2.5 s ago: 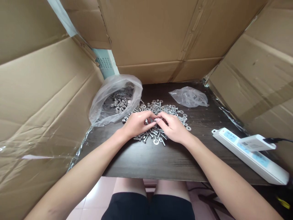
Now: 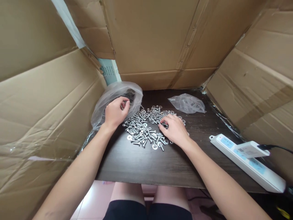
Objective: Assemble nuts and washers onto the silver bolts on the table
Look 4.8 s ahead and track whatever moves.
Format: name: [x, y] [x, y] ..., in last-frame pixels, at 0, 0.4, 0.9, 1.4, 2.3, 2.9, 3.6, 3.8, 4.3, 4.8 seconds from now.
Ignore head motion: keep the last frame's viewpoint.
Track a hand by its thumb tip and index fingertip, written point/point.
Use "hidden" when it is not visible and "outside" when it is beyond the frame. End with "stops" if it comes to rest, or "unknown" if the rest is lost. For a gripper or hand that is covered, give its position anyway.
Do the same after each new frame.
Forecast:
left hand: [129, 104]/[129, 102] [153, 126]/[154, 121] [151, 126]/[149, 124] [156, 130]/[154, 128] [153, 126]/[150, 125] stops

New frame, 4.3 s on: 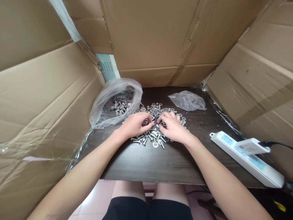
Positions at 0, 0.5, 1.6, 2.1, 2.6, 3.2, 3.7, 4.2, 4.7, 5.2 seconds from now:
silver bolt: hidden hidden [154, 122] [154, 122] [154, 122] [154, 122] [154, 121] [154, 121] [149, 116] [148, 113]
flat silver washer: [158, 126] [158, 126] [157, 120] [156, 121] [156, 121] [156, 122] [155, 121] [155, 121] hidden hidden
left hand: [153, 124]/[150, 123] [153, 125]/[151, 123] [154, 125]/[153, 123] [154, 124]/[153, 123] [154, 125]/[154, 124] [153, 124]/[153, 123] [154, 124]/[154, 123] [155, 125]/[154, 123] [149, 117]/[148, 115] [148, 114]/[148, 111]
right hand: [161, 125]/[158, 125] [161, 126]/[159, 125] [157, 122]/[155, 119] [158, 123]/[155, 119] [158, 123]/[154, 120] [160, 122]/[154, 120] [159, 122]/[154, 121] [158, 122]/[155, 121] [159, 123]/[155, 123] [155, 127]/[148, 124]

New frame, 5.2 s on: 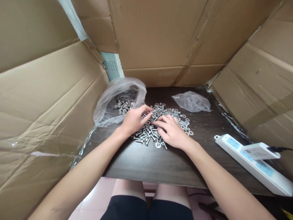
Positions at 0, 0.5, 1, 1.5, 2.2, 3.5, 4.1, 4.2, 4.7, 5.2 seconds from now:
silver bolt: [152, 113] [155, 118] [155, 121] [156, 121] [157, 121] stops
left hand: [152, 114]/[151, 111] [154, 118]/[153, 117] [155, 122]/[155, 121] [156, 123]/[156, 121] [155, 123]/[156, 121] [157, 122]/[157, 122] [155, 121]/[156, 120] [155, 121]/[156, 121] [159, 125]/[162, 117] [159, 125]/[160, 120]
right hand: [158, 127]/[152, 124] [162, 126]/[155, 126] [162, 122]/[160, 122] [162, 122]/[159, 120] [163, 122]/[160, 121] [162, 118]/[163, 126] [161, 120]/[162, 125] stops

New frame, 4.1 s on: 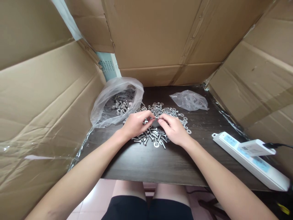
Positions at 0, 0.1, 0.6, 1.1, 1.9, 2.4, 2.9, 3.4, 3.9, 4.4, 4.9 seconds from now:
left hand: [153, 120]/[153, 120] [153, 121]/[153, 120] [156, 125]/[160, 117] [156, 124]/[157, 120] [155, 123]/[160, 118] [155, 122]/[156, 119] [154, 123]/[155, 120] stops

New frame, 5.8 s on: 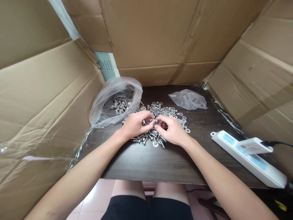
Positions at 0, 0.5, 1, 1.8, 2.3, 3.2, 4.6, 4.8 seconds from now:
right hand: [156, 126]/[157, 126] [156, 125]/[155, 123] [159, 122]/[158, 123] [156, 123]/[161, 129] [158, 125]/[160, 128] [158, 123]/[158, 124] [158, 118]/[159, 125] [158, 121]/[155, 120]

